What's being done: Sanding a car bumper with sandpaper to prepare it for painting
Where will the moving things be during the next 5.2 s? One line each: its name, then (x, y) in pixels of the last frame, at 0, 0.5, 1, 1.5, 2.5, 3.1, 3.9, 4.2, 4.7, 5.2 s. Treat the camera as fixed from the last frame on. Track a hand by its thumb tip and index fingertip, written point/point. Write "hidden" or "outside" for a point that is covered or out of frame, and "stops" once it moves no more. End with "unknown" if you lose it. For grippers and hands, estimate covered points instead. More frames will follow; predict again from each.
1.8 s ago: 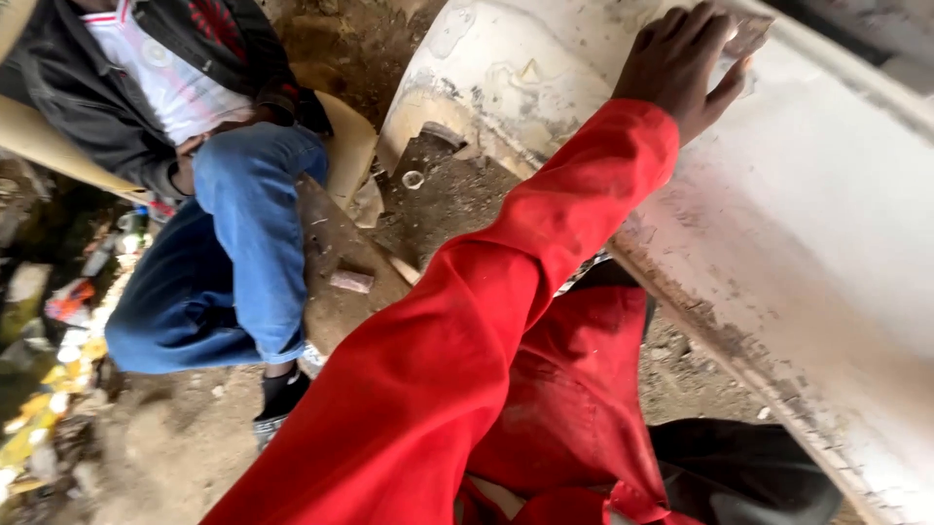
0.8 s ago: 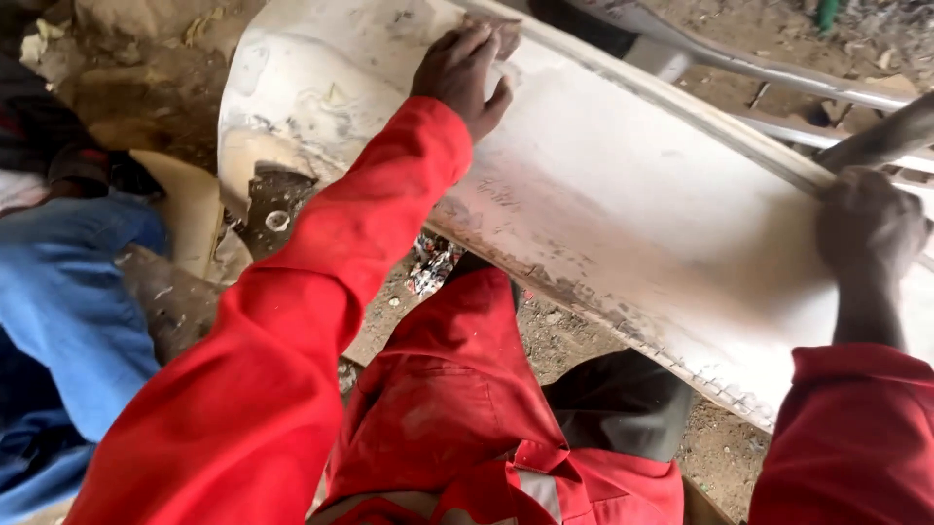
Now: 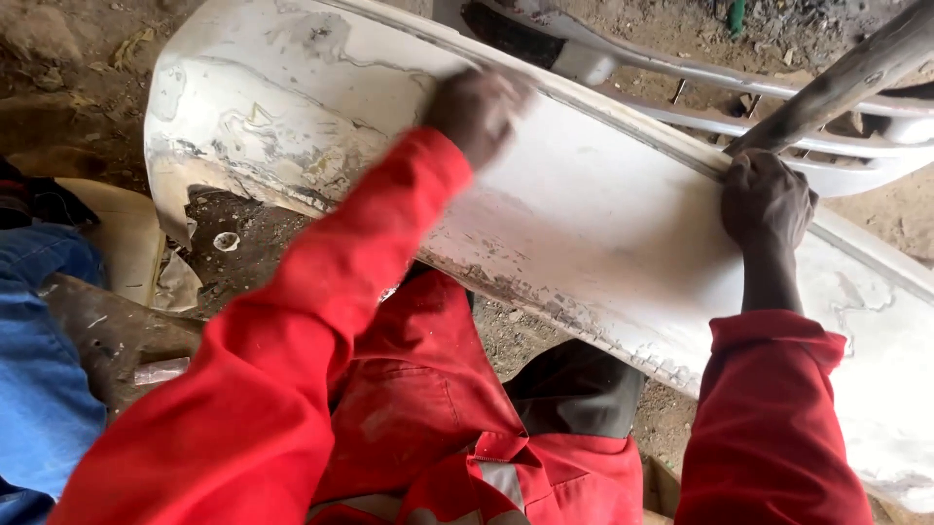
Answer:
brown piece of sandpaper: (511, 90) (563, 122) (629, 230) (630, 224) (630, 221) (628, 222) (629, 226) (627, 227) (628, 227) (567, 198)
left hand: (510, 123)/(517, 113) (593, 177)/(563, 123) (614, 291)/(627, 229) (628, 289)/(639, 223) (650, 300)/(638, 217) (661, 304)/(640, 222) (650, 310)/(643, 226) (650, 313)/(645, 225) (648, 313)/(646, 227) (604, 279)/(573, 199)
right hand: (743, 159)/(739, 154) (750, 155)/(746, 156) (747, 152)/(752, 151) (751, 155)/(750, 154) (748, 156)/(745, 158) (748, 156)/(748, 160) (746, 158)/(747, 158) (748, 161)/(742, 163) (750, 161)/(745, 163) (758, 159)/(753, 167)

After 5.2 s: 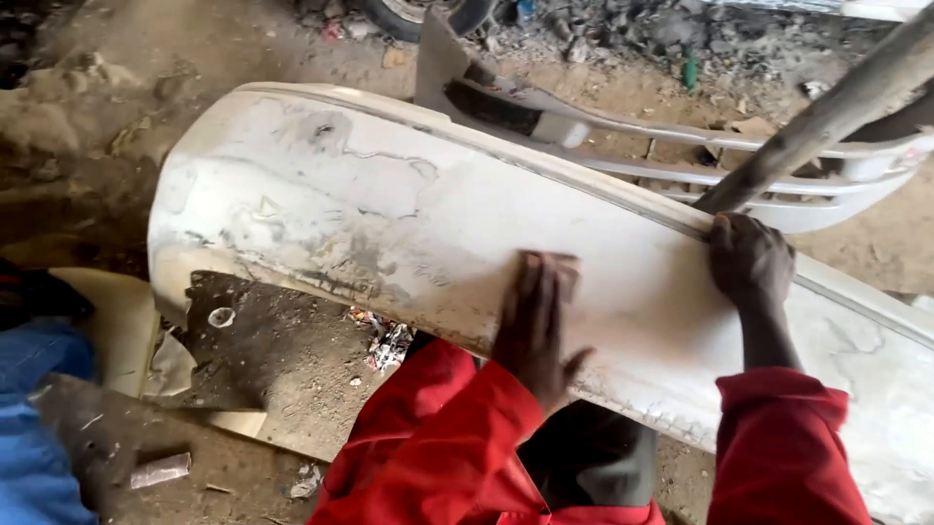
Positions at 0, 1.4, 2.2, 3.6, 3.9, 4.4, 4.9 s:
brown piece of sandpaper: (550, 273) (485, 285) (429, 252) (367, 185) (435, 221) (409, 196) (453, 205)
left hand: (593, 347)/(556, 273) (514, 337)/(493, 284) (482, 310)/(447, 259) (412, 236)/(376, 179) (455, 277)/(432, 215) (429, 250)/(417, 191) (479, 267)/(448, 193)

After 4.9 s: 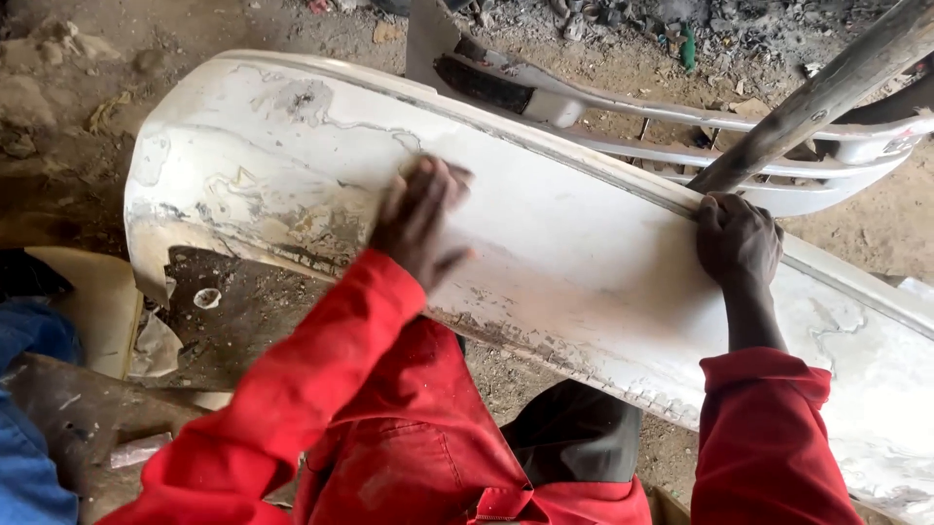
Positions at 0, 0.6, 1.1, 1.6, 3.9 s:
brown piece of sandpaper: (444, 179) (381, 124) (402, 134) (452, 162) (485, 186)
left hand: (471, 244)/(439, 166) (432, 180)/(386, 119) (455, 191)/(411, 127) (489, 210)/(455, 152) (491, 231)/(482, 181)

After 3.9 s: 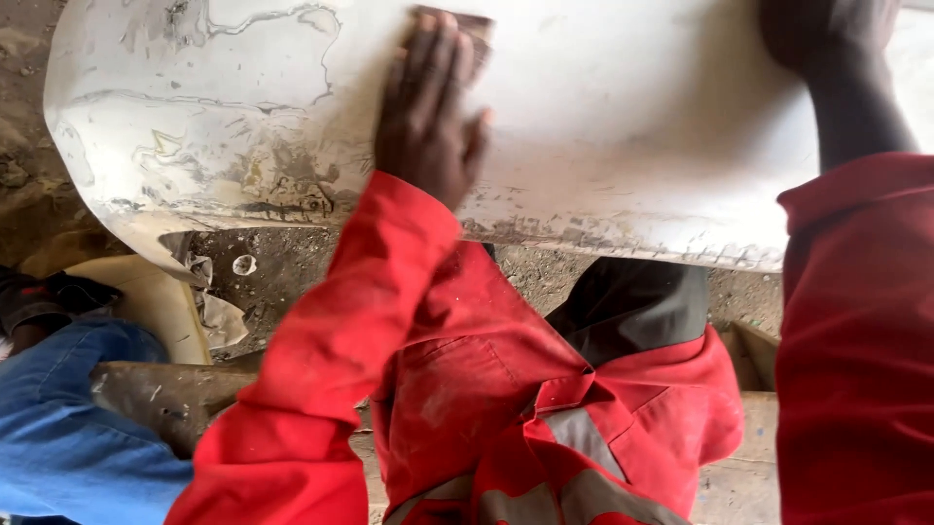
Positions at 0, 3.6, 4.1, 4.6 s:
brown piece of sandpaper: (455, 39) (558, 48) (554, 53) (569, 56)
left hand: (482, 102)/(449, 34) (579, 118)/(575, 55) (576, 118)/(571, 55) (580, 106)/(572, 45)

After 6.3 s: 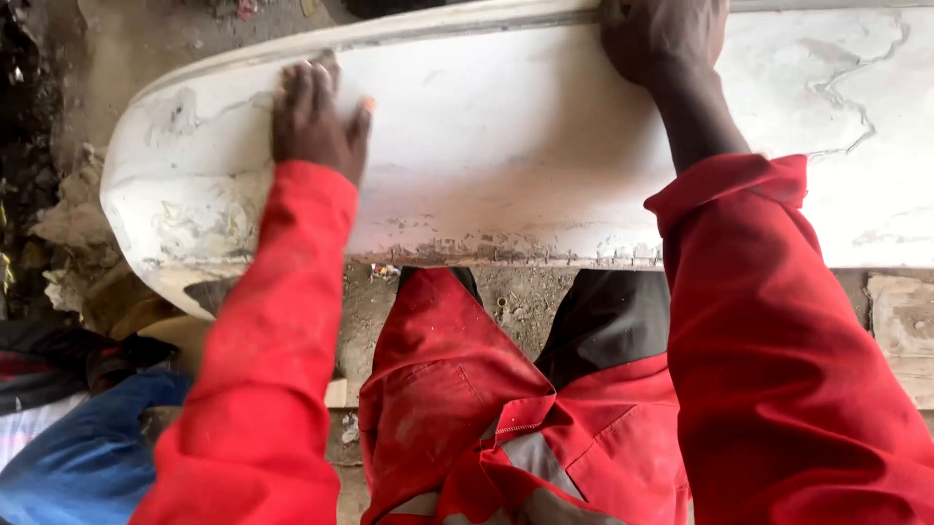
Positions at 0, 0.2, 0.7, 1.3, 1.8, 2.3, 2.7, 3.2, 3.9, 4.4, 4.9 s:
brown piece of sandpaper: (318, 74) (489, 117) (355, 55) (341, 52) (489, 42) (307, 62) (315, 53) (313, 64) (282, 42) (321, 80) (344, 110)
left hand: (372, 96)/(324, 62) (524, 185)/(496, 115) (414, 90)/(372, 49) (376, 78)/(364, 43) (529, 88)/(496, 43) (333, 82)/(313, 76) (359, 71)/(329, 67) (304, 78)/(312, 70) (289, 75)/(282, 41) (297, 102)/(319, 75) (333, 105)/(348, 80)

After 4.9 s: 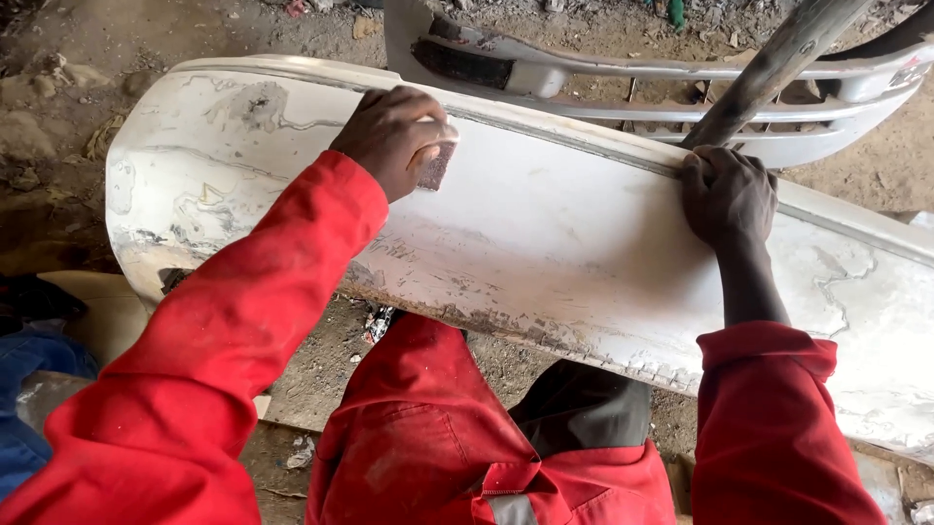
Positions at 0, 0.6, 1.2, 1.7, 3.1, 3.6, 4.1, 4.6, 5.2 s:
brown piece of sandpaper: (435, 160) (431, 163) (473, 195) (437, 164) (416, 133) (423, 140) (547, 189) (593, 207) (619, 234)
left hand: (426, 152)/(451, 138) (421, 184)/(450, 152) (478, 237)/(484, 182) (460, 197)/(456, 163) (464, 169)/(451, 124) (466, 171)/(451, 131) (550, 220)/(558, 174) (597, 242)/(591, 184) (617, 279)/(630, 228)

